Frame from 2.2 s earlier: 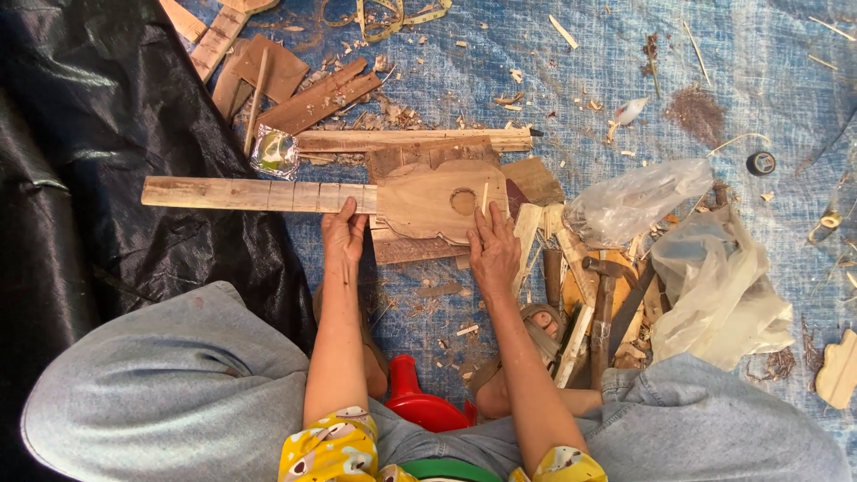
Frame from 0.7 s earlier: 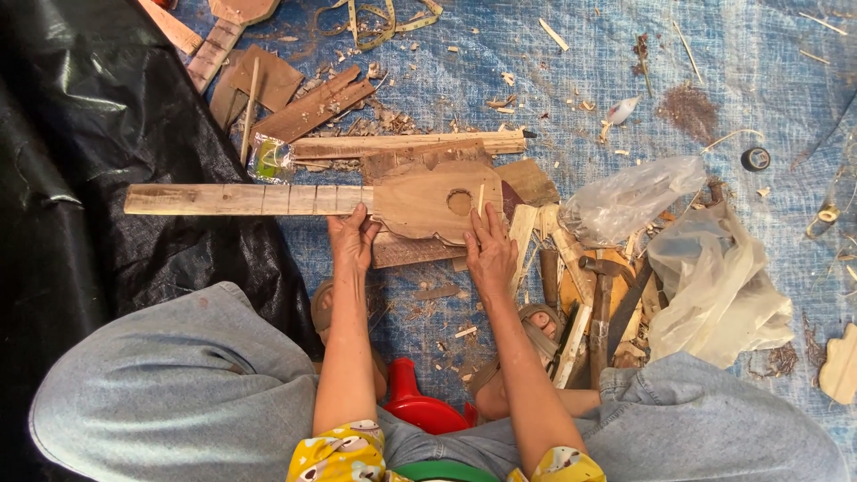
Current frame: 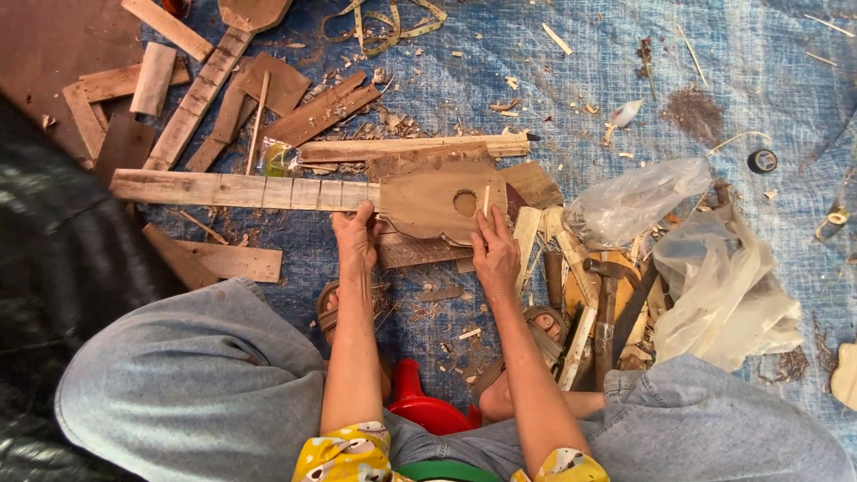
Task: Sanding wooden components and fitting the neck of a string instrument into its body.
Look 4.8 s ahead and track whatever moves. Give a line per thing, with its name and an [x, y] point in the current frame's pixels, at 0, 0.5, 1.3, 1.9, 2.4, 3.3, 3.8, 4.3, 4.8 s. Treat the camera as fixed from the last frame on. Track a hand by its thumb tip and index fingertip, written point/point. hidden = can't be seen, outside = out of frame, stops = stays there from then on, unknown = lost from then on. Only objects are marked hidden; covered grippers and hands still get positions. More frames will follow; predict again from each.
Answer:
wooden string instrument with fretted neck: [362, 197] [364, 199] [369, 199] [372, 199] [372, 199] [399, 207] [434, 214] [426, 174] [417, 175]
small pale wooden stick: [486, 201] [488, 202] [490, 209] [489, 203] [562, 210] hidden hidden hidden hidden
left hand: [368, 204]/[352, 200] [372, 205]/[356, 200] [391, 203]/[361, 196] [395, 201]/[362, 196] [396, 199]/[363, 191] [417, 210]/[383, 201] [461, 221]/[433, 209] [448, 194]/[448, 197] [437, 187]/[436, 190]
right hand: [472, 234]/[477, 211] [473, 234]/[479, 213] [504, 225]/[506, 206] [495, 218]/[502, 223] [553, 224]/[555, 219] [511, 183]/[515, 172] [553, 193]/[560, 197] [548, 197]/[547, 202] [551, 192]/[547, 197]

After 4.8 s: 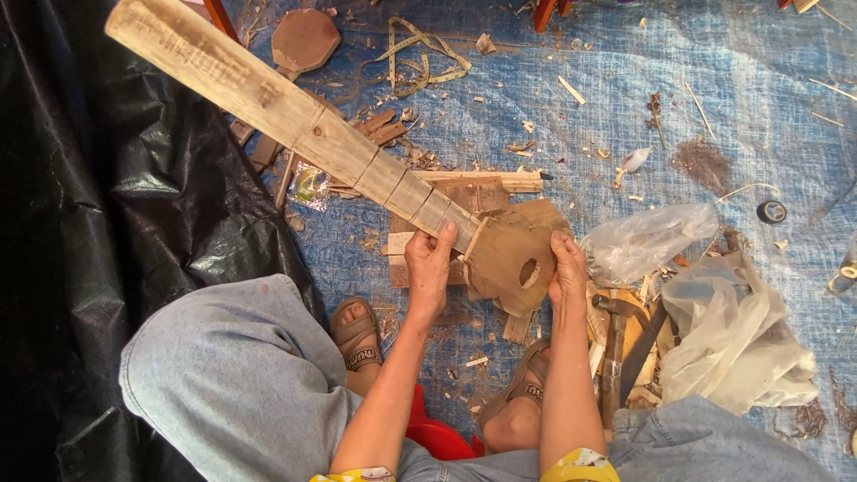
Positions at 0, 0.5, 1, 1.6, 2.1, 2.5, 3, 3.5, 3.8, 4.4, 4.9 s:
wooden string instrument with fretted neck: [431, 212] [421, 215] [413, 215] [405, 218] [403, 219] [400, 218] [401, 215] [403, 213] [410, 206] [441, 209] [451, 202]
left hand: [451, 225]/[449, 227] [427, 227]/[427, 224] [418, 219]/[419, 215] [410, 219]/[410, 219] [407, 217]/[404, 215] [400, 217]/[398, 213] [435, 228]/[404, 211] [458, 238]/[410, 208] [461, 239]/[428, 210] [473, 255]/[451, 210] [437, 227]/[451, 213]
right hand: [559, 231]/[555, 236] [551, 230]/[549, 237] [544, 232]/[544, 237] [535, 236]/[535, 240] [533, 235]/[532, 241] [529, 233]/[530, 237] [526, 231]/[526, 237] [527, 231]/[526, 236] [529, 229]/[526, 232] [474, 262]/[473, 235] [481, 251]/[482, 227]

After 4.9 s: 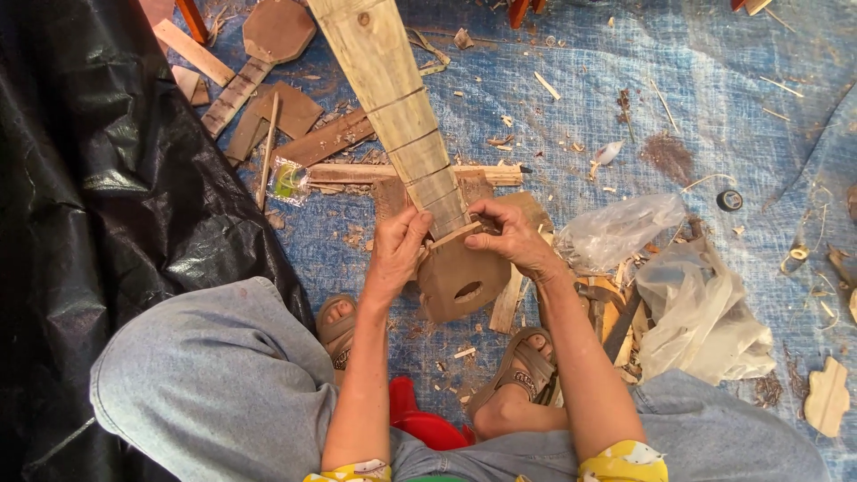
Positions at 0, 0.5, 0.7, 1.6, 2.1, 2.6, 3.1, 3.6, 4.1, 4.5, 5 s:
wooden string instrument with fretted neck: [434, 194] [433, 195] [422, 209] [428, 203] [421, 206] [424, 205] [428, 202] [426, 203] [431, 196] [414, 201] [400, 200]
left hand: [421, 220]/[434, 206] [424, 204]/[434, 183] [399, 193]/[443, 184] [413, 180]/[447, 154] [411, 172]/[439, 154] [409, 167]/[435, 144] [427, 180]/[445, 176] [417, 179]/[444, 193] [460, 232]/[446, 219] [453, 240]/[441, 240] [446, 238]/[433, 244]
right hand: [465, 242]/[465, 219] [464, 247]/[464, 223] [452, 255]/[451, 231] [463, 247]/[458, 218] [457, 253]/[455, 234] [452, 244]/[453, 226] [449, 232]/[449, 215] [447, 243]/[451, 226] [457, 227]/[457, 213] [444, 233]/[442, 216] [446, 230]/[439, 211]

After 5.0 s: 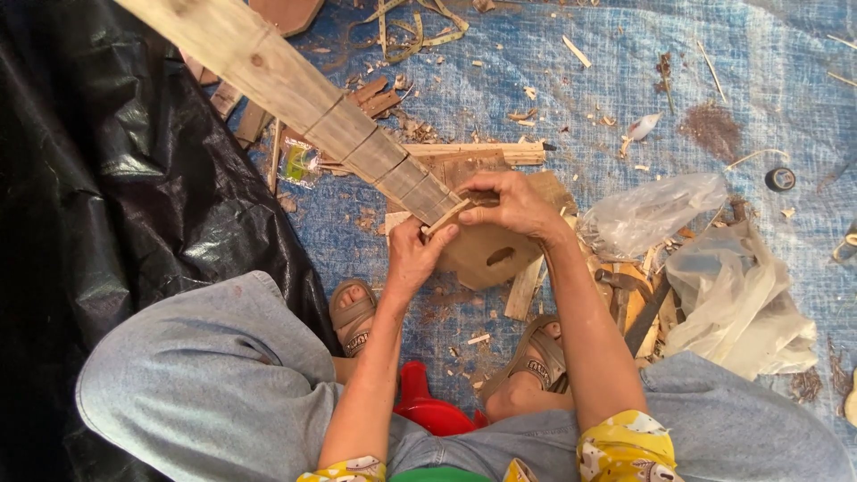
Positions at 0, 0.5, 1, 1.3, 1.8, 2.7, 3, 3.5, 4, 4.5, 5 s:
wooden string instrument with fretted neck: [412, 187] [367, 188] [404, 199] [395, 195] [387, 195] [407, 226] [415, 195] [447, 182] [434, 191] stops
left hand: [459, 228]/[445, 234] [407, 217]/[400, 215] [432, 212]/[428, 210] [420, 207]/[415, 206] [416, 203]/[411, 203] [471, 256]/[469, 241] [483, 239]/[451, 263] [429, 194]/[441, 182] [420, 184]/[435, 166] [416, 183]/[436, 187] [407, 175]/[431, 181]
right hand: [459, 220]/[453, 200] [617, 155]/[611, 147] [547, 194]/[546, 187] [577, 192]/[574, 190] [572, 197]/[565, 196] [493, 247]/[484, 224] [489, 229]/[483, 207] [477, 213]/[475, 202] [462, 224]/[463, 215] [452, 221]/[453, 212] [453, 217]/[456, 211]

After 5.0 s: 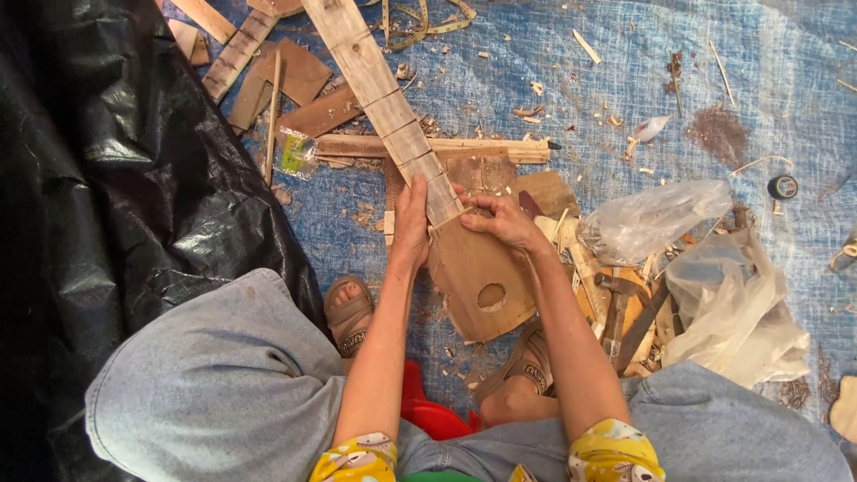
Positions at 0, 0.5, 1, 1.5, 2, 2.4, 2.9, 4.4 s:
wooden string instrument with fretted neck: [434, 191] [425, 186] [422, 204] [419, 213] stops
left hand: [414, 172]/[437, 178] [446, 219]/[439, 205] [449, 218]/[440, 216] [440, 226]/[436, 229] [450, 223]/[442, 232] [404, 226]/[409, 249] [362, 209]/[320, 212] [358, 211]/[333, 215]
right hand: [459, 216]/[462, 210] [456, 202]/[456, 193] [449, 201]/[447, 189] [566, 160]/[575, 143] [526, 219]/[560, 193] stops

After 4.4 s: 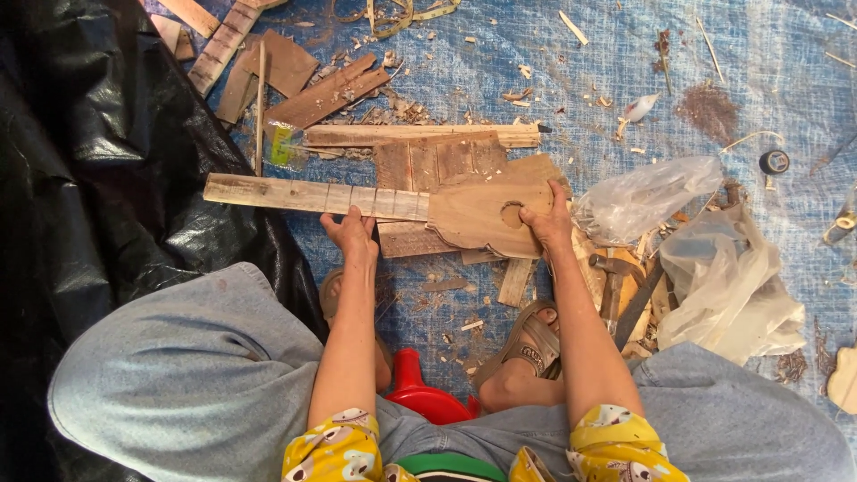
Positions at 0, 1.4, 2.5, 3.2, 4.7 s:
left hand: [349, 204]/[325, 209] [343, 207]/[315, 216] [459, 228]/[456, 205] stops
right hand: [515, 205]/[546, 176] [511, 204]/[542, 175] [619, 177]/[626, 167] [565, 229]/[560, 232] [461, 287]/[464, 289]

